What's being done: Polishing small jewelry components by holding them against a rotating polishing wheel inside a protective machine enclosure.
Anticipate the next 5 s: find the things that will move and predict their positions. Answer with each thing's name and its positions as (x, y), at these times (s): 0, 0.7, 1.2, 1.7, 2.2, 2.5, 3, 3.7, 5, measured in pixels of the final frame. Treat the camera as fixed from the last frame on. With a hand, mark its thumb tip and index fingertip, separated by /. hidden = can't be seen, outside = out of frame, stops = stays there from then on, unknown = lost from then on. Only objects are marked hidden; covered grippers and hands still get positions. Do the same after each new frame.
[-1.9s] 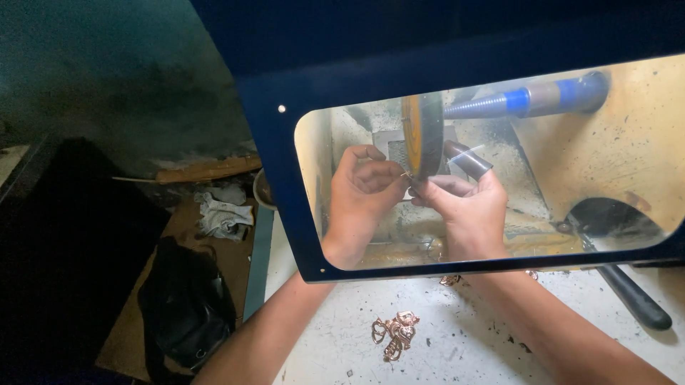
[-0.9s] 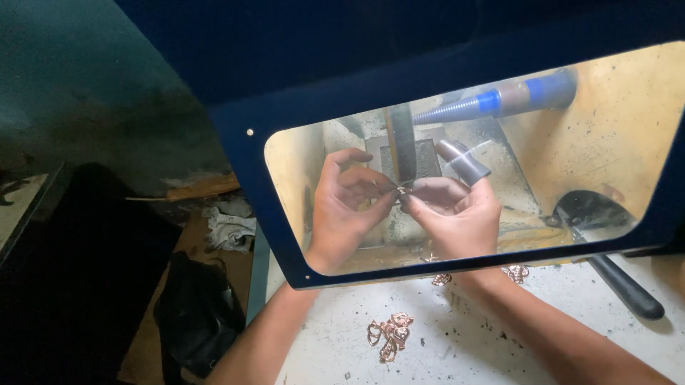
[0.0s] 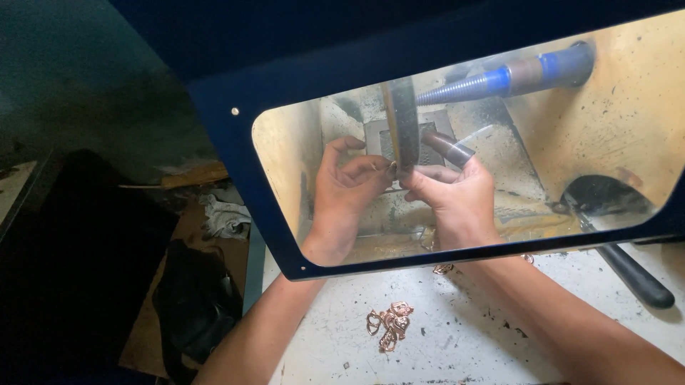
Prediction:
small rose-gold jewelry piece: (394, 169) (395, 181) (399, 179) (402, 174) (398, 168) (395, 167) (395, 182) (401, 170) (376, 172)
left hand: (394, 173)/(364, 143) (397, 189)/(371, 148) (395, 188)/(368, 148) (397, 180)/(374, 154) (397, 175)/(373, 150) (391, 175)/(367, 150) (392, 188)/(371, 158) (397, 172)/(368, 146) (374, 170)/(354, 152)
right hand: (395, 170)/(429, 141) (402, 189)/(438, 128) (403, 185)/(436, 133) (403, 173)/(437, 129) (388, 169)/(434, 135) (391, 167)/(432, 136) (398, 183)/(437, 146) (396, 174)/(439, 132) (638, 214)/outside

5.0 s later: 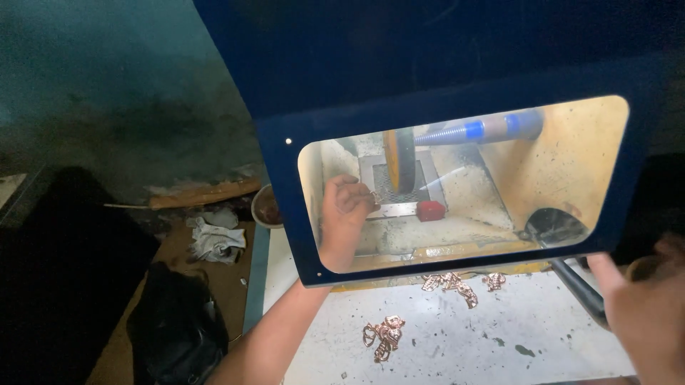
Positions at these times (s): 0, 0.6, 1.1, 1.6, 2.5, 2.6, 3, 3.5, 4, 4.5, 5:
small rose-gold jewelry piece: (377, 198) (379, 197) (379, 196) (380, 197) (390, 196) (393, 198) (399, 195) (394, 192) (392, 194) (391, 193) (404, 197)
left hand: (376, 196)/(358, 180) (376, 203)/(360, 177) (380, 197)/(361, 177) (381, 197)/(362, 178) (389, 196)/(370, 179) (391, 196)/(372, 178) (393, 198)/(372, 176) (394, 193)/(377, 178) (392, 191)/(373, 178) (390, 194)/(372, 170) (399, 203)/(374, 173)

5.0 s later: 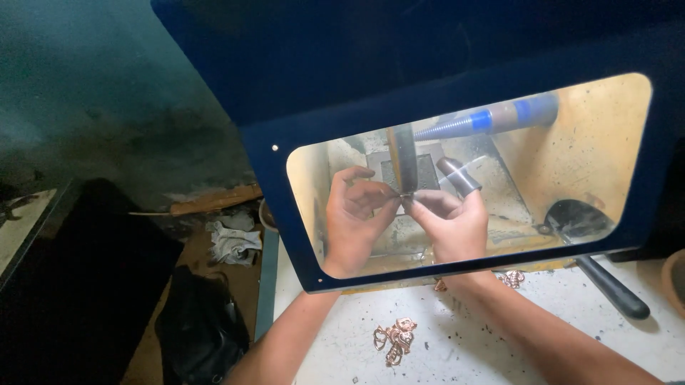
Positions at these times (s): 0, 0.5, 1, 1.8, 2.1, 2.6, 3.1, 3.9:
left hand: (400, 203)/(374, 173) (399, 196)/(369, 177) (397, 194)/(369, 179) (391, 194)/(363, 182) (398, 198)/(371, 191) (405, 204)/(368, 189) (398, 199)/(375, 178) (398, 199)/(375, 182)
right hand: (400, 203)/(433, 165) (392, 196)/(434, 163) (390, 194)/(435, 166) (386, 196)/(427, 168) (398, 201)/(436, 163) (405, 204)/(441, 168) (398, 199)/(423, 182) (397, 197)/(423, 180)

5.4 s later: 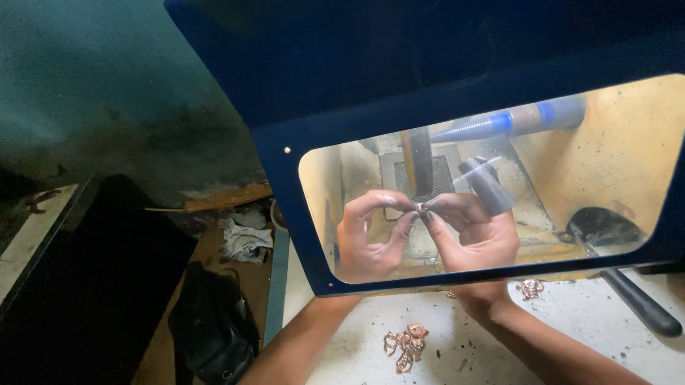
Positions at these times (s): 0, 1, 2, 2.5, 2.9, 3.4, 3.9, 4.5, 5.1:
small rose-gold jewelry piece: (421, 207) (414, 198) (410, 196) (413, 208) (417, 212) (421, 200) (420, 197) (420, 199) (414, 198)
left hand: (417, 215)/(395, 196) (411, 202)/(382, 166) (404, 197)/(376, 173) (409, 202)/(389, 181) (409, 203)/(398, 191) (409, 193)/(411, 188) (407, 197)/(400, 186) (413, 203)/(400, 191) (411, 202)/(396, 194)
right hand: (421, 215)/(465, 163) (416, 204)/(453, 163) (406, 199)/(450, 160) (424, 217)/(437, 188) (414, 218)/(408, 222) (421, 205)/(417, 220) (417, 196)/(429, 228) (417, 198)/(425, 231) (415, 198)/(421, 229)

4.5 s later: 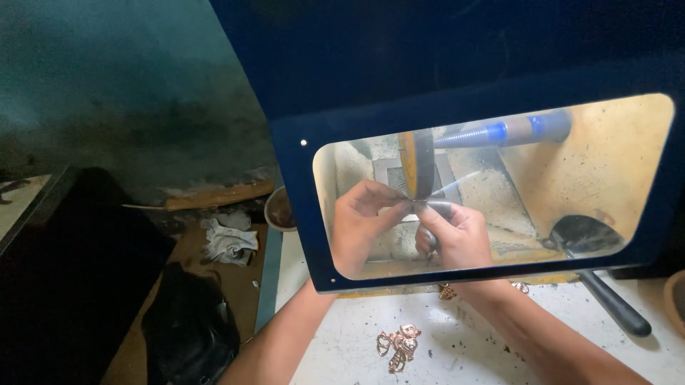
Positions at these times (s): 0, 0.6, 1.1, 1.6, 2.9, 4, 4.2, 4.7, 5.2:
small rose-gold jewelry piece: (417, 202) (411, 201) (420, 213) (419, 204) (417, 209) (400, 221) (404, 219) (415, 207) (406, 198)
left hand: (410, 206)/(397, 194) (408, 205)/(394, 197) (406, 220)/(400, 204) (412, 209)/(398, 199) (410, 214)/(402, 206) (398, 208)/(392, 194) (400, 208)/(395, 195) (408, 205)/(401, 195) (403, 200)/(399, 190)
right hand: (414, 201)/(422, 232) (412, 201)/(418, 230) (416, 227)/(404, 240) (419, 202)/(427, 242) (413, 217)/(410, 243) (393, 231)/(400, 260) (399, 227)/(403, 251) (419, 209)/(416, 221) (413, 203)/(412, 217)

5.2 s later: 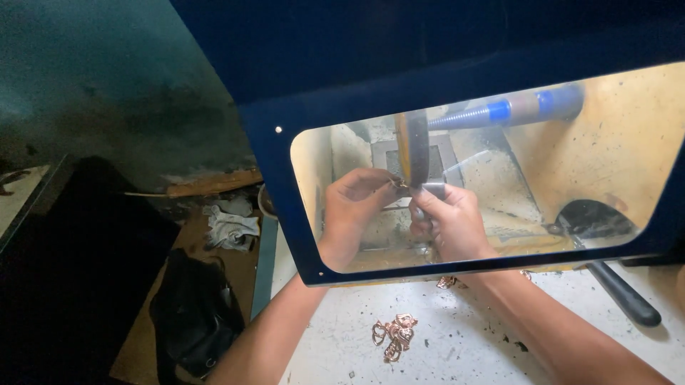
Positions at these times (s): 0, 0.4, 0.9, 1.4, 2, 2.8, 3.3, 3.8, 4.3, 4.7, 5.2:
small rose-gold jewelry piece: (402, 184) (403, 193) (409, 194) (403, 186) (404, 187) (404, 183) (401, 180) (397, 193) (408, 191) (409, 187) (409, 197)
left hand: (399, 186)/(394, 176) (397, 192)/(392, 180) (402, 193)/(396, 184) (397, 187)/(391, 179) (399, 194)/(393, 180) (406, 189)/(397, 176) (403, 187)/(397, 176) (383, 180)/(387, 173) (401, 192)/(396, 177) (402, 186)/(394, 179) (403, 198)/(395, 186)
right hand: (410, 189)/(409, 204) (403, 195)/(406, 217) (413, 193)/(415, 206) (406, 185)/(407, 204) (402, 185)/(405, 210) (404, 188)/(405, 199) (408, 185)/(408, 196) (404, 198)/(414, 214) (416, 196)/(422, 211) (417, 193)/(422, 203) (411, 199)/(415, 219)

